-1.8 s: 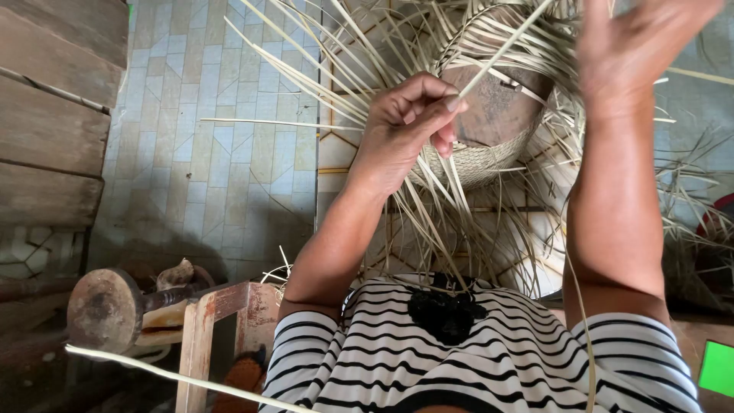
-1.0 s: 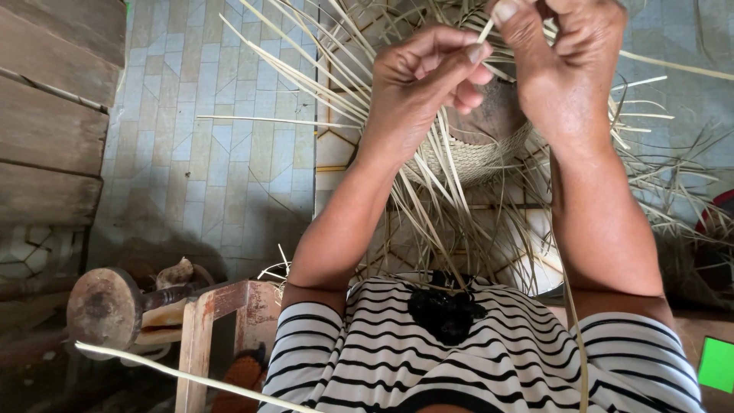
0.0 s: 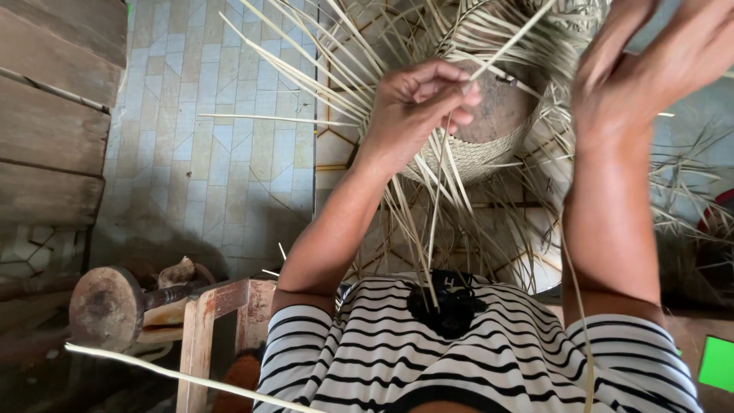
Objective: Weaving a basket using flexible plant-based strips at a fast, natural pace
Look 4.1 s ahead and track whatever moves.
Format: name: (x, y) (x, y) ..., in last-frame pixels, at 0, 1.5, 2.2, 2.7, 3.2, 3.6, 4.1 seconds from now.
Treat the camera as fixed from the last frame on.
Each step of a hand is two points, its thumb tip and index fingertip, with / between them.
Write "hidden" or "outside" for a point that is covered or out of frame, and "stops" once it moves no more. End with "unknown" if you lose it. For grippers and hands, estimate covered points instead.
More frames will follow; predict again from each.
long pale plant strip: (487, 64) (509, 114) (451, 113) (468, 92) (458, 112) (437, 109) (449, 104)
left hand: (465, 92)/(473, 87) (476, 151)/(480, 154) (453, 117)/(449, 125) (451, 129)/(454, 133) (434, 151)/(441, 149) (419, 127)/(424, 121) (418, 148)/(425, 154)

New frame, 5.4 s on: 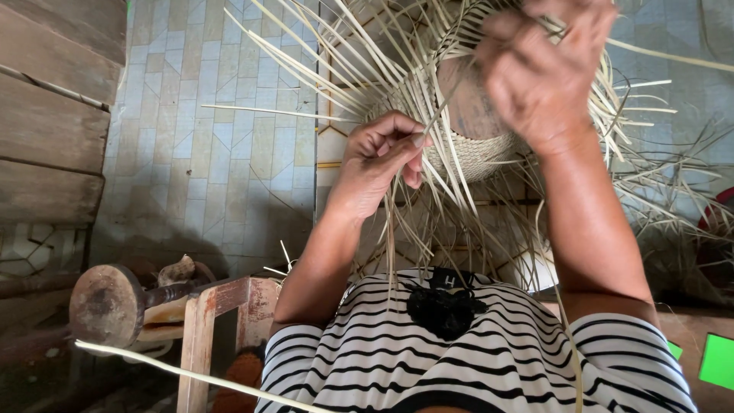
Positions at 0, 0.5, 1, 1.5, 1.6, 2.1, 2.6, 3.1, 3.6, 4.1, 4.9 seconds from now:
long pale plant strip: (442, 109) (448, 105) (414, 100) (458, 100) (466, 97) (471, 92) (466, 98) (433, 121) (451, 99) (452, 105) (454, 109)
left hand: (424, 141)/(429, 142) (394, 156)/(401, 157) (385, 144)/(392, 139) (451, 115)/(457, 107) (457, 108)/(467, 107) (444, 125)/(449, 130) (428, 140)/(431, 139) (432, 129)/(427, 133) (433, 139)/(430, 139) (418, 154)/(420, 154) (425, 148)/(431, 155)

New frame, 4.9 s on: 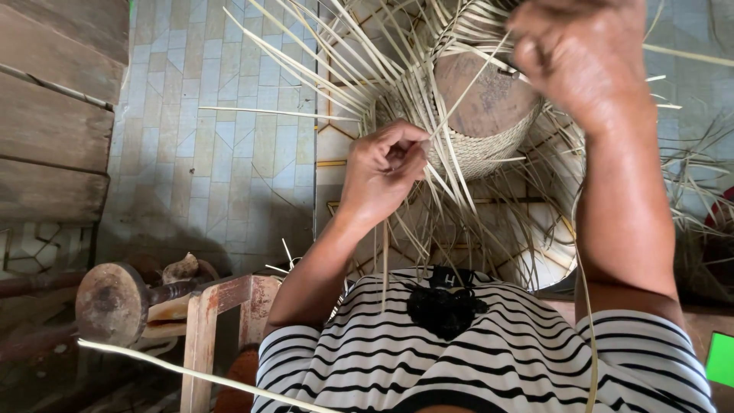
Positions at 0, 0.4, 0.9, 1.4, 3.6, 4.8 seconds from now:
long pale plant strip: (454, 106) (459, 104) (446, 121) (469, 97) (469, 96) (442, 75)
left hand: (425, 146)/(431, 152) (412, 157)/(418, 156) (432, 139)/(440, 137) (443, 127)/(447, 134) (434, 135)/(443, 142) (427, 96)/(436, 97)
right hand: (531, 27)/(507, 36) (600, 5)/(603, 33) (460, 108)/(467, 113) (518, 53)/(516, 72) outside/(616, 26) (624, 17)/outside

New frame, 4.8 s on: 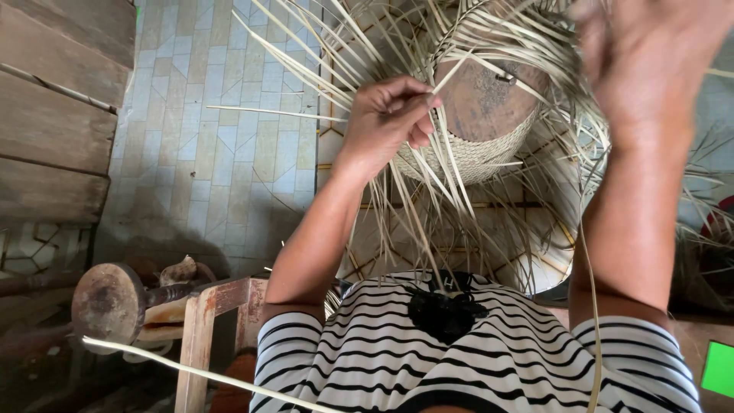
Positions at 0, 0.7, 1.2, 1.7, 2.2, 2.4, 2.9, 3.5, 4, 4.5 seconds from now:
long pale plant strip: (445, 80) (443, 109) (444, 84) (445, 54) (446, 83) (449, 83) (424, 82) (443, 94) (433, 97) (374, 81)
left hand: (430, 100)/(439, 101) (439, 120)/(446, 128) (351, 126)/(373, 118) (447, 104)/(448, 93) (432, 94)/(444, 99) (440, 95)/(446, 95) (310, 118)/(326, 123) (401, 120)/(390, 98) (417, 102)/(413, 107) (305, 98)/(312, 104)
right hand: (621, 28)/outside (459, 86)/(466, 94) unknown

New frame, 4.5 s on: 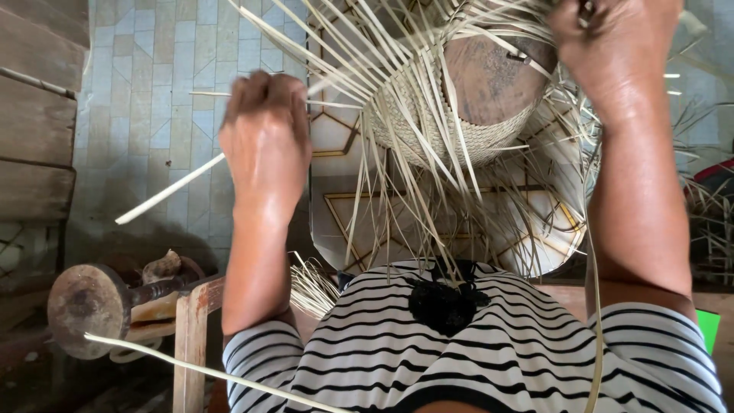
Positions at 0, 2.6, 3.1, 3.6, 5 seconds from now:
long pale plant strip: (373, 60) (385, 74) (405, 65) (414, 59) (409, 78)
partly woven basket on wooden mold: (476, 89) (476, 89) (476, 89) (478, 97) (505, 85)
left hand: (297, 80)/(306, 87) (318, 123)/(326, 129) (360, 104)/(360, 90) (369, 115)/(372, 127) (379, 131)/(380, 150)

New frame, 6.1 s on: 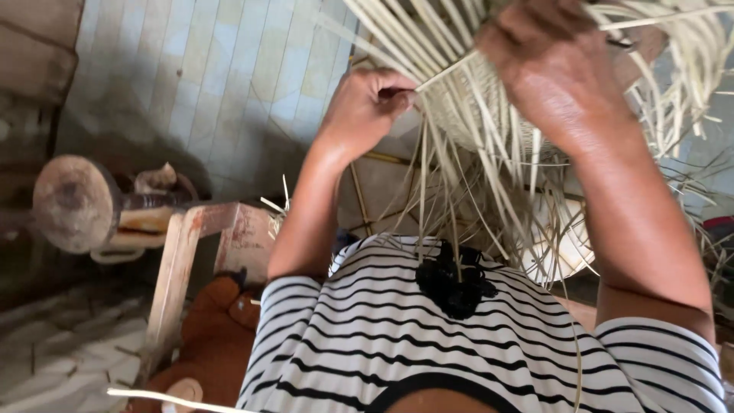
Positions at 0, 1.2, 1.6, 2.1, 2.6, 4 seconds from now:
long pale plant strip: (459, 64) (453, 68) (468, 61) (523, 14) (513, 22) (475, 44)
partly woven basket on wooden mold: (539, 80) (539, 76) (562, 72) (578, 69) (562, 72) (566, 69)
left hand: (408, 99)/(426, 94) (425, 81)/(427, 73) (432, 82)/(433, 67) (435, 72)/(435, 64) (435, 78)/(437, 68) (426, 89)/(430, 73)
right hand: (510, 41)/(493, 36) (488, 35)/(478, 46) (489, 52)/(483, 49) outside (543, 98)/(573, 45) (443, 98)/(430, 88)

